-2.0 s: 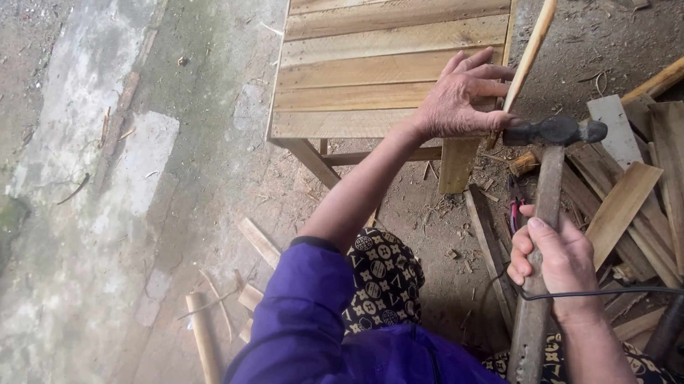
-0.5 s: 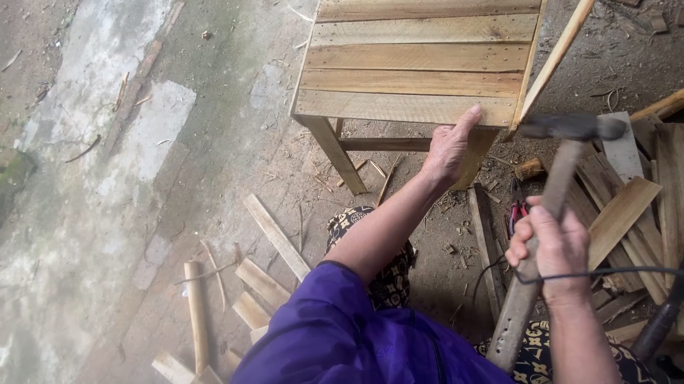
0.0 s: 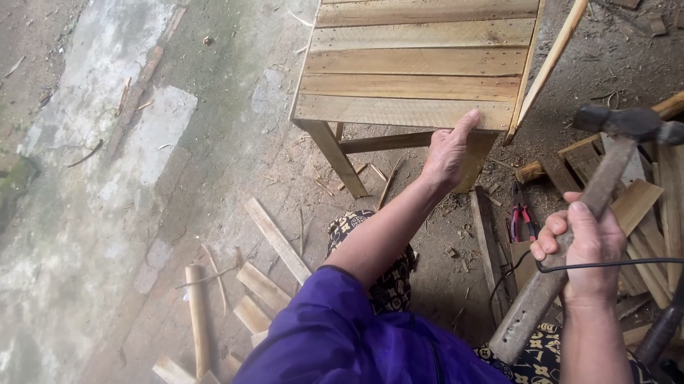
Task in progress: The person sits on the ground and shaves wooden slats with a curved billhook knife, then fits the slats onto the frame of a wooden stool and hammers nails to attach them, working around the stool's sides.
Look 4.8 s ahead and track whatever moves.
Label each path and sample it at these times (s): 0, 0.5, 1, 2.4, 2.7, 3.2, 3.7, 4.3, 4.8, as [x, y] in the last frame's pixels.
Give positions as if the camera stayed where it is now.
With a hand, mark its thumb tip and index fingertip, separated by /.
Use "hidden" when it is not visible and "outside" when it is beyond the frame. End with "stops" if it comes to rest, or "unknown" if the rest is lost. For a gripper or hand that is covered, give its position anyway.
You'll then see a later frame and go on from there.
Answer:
hammer with wooden handle: [605, 176] [581, 181] [565, 175] [596, 182] [540, 172] [538, 197] [518, 218] [498, 226] [443, 220]
slatted wooden stool: [417, 62] [417, 62] [417, 62] [417, 62] [417, 62] [417, 62] [417, 62] [427, 67] [433, 89]
left hand: [475, 115]/[472, 137] [476, 113]/[478, 128] [471, 115]/[468, 135] [477, 112]/[481, 123] [474, 113]/[479, 124] [480, 113]/[487, 122] [470, 106]/[479, 116] [444, 145]/[444, 144] [474, 151]/[462, 158]
right hand: [571, 208]/[568, 197] [551, 213]/[545, 203] [535, 204]/[528, 195] [578, 201]/[573, 195] [534, 205]/[529, 197] [528, 213]/[532, 213] [514, 242]/[518, 246] [498, 254]/[522, 248] [473, 238]/[485, 222]

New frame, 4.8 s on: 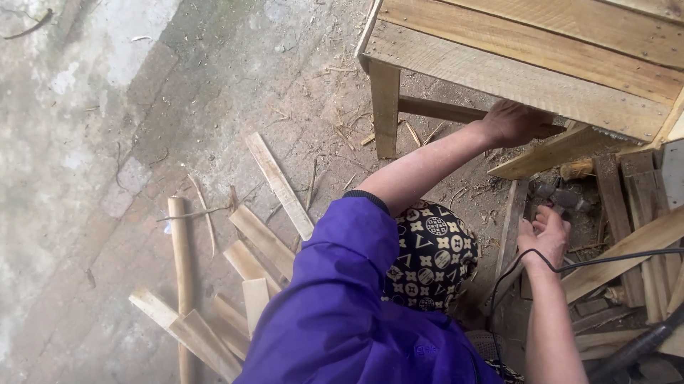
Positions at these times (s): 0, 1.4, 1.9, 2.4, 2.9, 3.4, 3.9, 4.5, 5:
slatted wooden stool: [534, 37] [504, 49] [501, 56] [502, 56] [497, 57] [496, 59] [514, 52] [529, 29] [508, 16]
left hand: [556, 129]/[534, 133] [499, 150]/[499, 133] [404, 139]/[382, 109] [396, 137]/[374, 106] [398, 140]/[372, 106] [390, 141]/[375, 120] [390, 139]/[375, 119] [468, 135]/[470, 124] [530, 133]/[528, 126]
right hand: [523, 224]/[539, 210] [556, 158]/[566, 152] [557, 158]/[565, 155] [558, 160]/[566, 156] [556, 161]/[560, 157] [555, 161]/[558, 159] [557, 161]/[566, 164] [554, 146]/[546, 139] [541, 131]/[539, 130]

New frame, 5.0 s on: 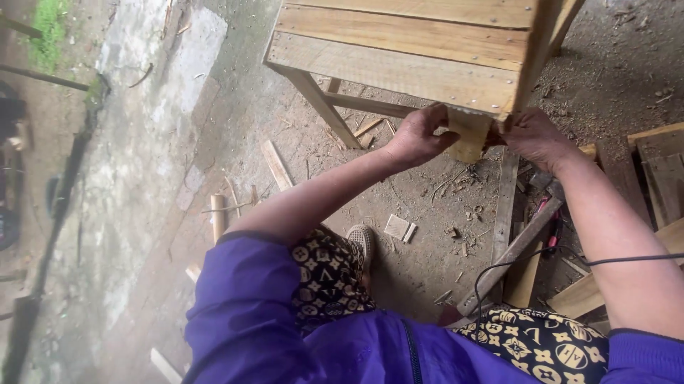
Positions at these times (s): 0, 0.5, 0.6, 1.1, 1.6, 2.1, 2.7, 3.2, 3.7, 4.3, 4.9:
slatted wooden stool: [417, 27] [415, 38] [429, 36] [446, 37] [458, 33] [436, 30] [428, 43] [408, 36] [410, 24] [424, 28] [424, 28]
left hand: [452, 138]/[449, 131] [413, 156]/[430, 144] [415, 159]/[432, 146] [418, 160]/[434, 150] [465, 155]/[456, 143] [465, 145]/[456, 134] [477, 139]/[457, 133] [487, 134]/[465, 106] [461, 133]/[457, 98] [477, 135]/[455, 107] [476, 125]/[460, 114]
right hand: [487, 136]/[490, 135] [478, 137]/[480, 136] [477, 135]/[478, 136] [485, 130]/[487, 141] [483, 137]/[481, 139] [488, 135]/[485, 143] [472, 135]/[469, 125] [472, 125]/[477, 114] [480, 133]/[485, 122] [480, 158]/[476, 133] [517, 214]/[555, 205]

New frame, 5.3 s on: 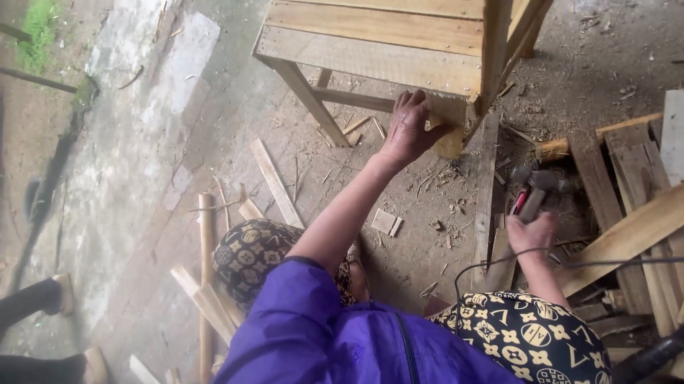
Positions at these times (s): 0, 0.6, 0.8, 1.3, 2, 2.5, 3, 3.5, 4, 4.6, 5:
hammer with wooden handle: [532, 205] [543, 110] [514, 92] [505, 88] [504, 81] [507, 83] [494, 99] [497, 116] [487, 123] [492, 128] [499, 129]
left hand: [452, 129]/[433, 118] [448, 131]/[434, 128] [448, 130]/[433, 125] [446, 128]/[435, 119] [447, 128]/[437, 110] [449, 131]/[444, 107] [444, 130]/[433, 103] [415, 136]/[395, 121] [431, 136]/[430, 118] [434, 140]/[434, 122] [429, 139]/[429, 125]
right hand: [515, 224]/[532, 212] [533, 143]/[541, 129] [517, 132]/[515, 92] [516, 121]/[507, 90] [517, 118]/[511, 88] [518, 116]/[512, 86] [516, 129]/[507, 101] [517, 129]/[510, 113] [515, 132]/[506, 118] [517, 135]/[511, 126] [522, 133]/[515, 122]

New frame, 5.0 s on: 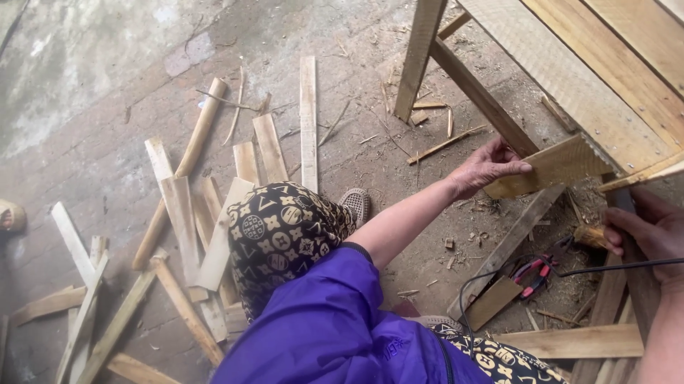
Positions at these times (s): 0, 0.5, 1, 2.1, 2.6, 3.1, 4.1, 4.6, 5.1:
hammer with wooden handle: [620, 203] [616, 200] [626, 215] hidden hidden [555, 293] stops
slatted wooden stool: [604, 53] [604, 53] [604, 53] [604, 53] [604, 53] [639, 34] [585, 24] [576, 25] [585, 35]
left hand: [523, 168]/[521, 152] [523, 173]/[525, 146] [521, 169]/[526, 145] [510, 149]/[513, 127] [509, 153]/[512, 119] [418, 81]/[404, 48] [440, 48]/[440, 43] [438, 57]/[438, 48] [435, 62]/[437, 50]
right hand: [611, 211]/[609, 197] [608, 217]/[610, 199] [611, 236]/[621, 218] [558, 231]/[595, 210] [537, 184]/[547, 201] [537, 185]/[541, 187] [539, 189]/[543, 191] [541, 189]/[546, 194] [534, 184]/[542, 190]

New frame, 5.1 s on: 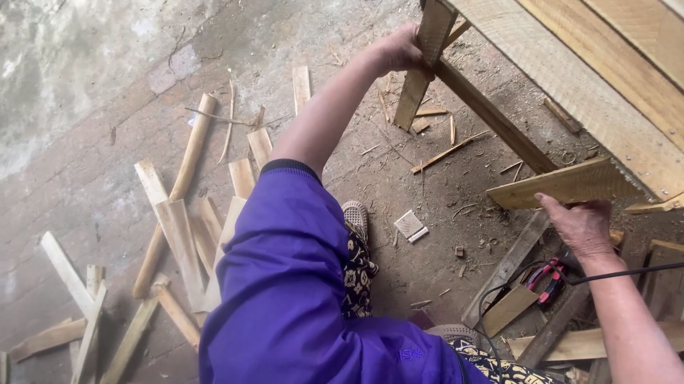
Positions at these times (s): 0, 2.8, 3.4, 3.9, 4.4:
hammer with wooden handle: [563, 313] [572, 295] [671, 203] [665, 220] outside
slatted wooden stool: [609, 59] [647, 12] stops
left hand: [435, 71]/[438, 58] [457, 84]/[458, 64] [454, 92]/[449, 80] [471, 76]/[455, 80] [465, 83]/[454, 79]
right hand: [542, 195]/[549, 201] [582, 369]/[591, 345] [629, 290]/[650, 254] [633, 311]/[641, 282] [652, 310]/[653, 294]

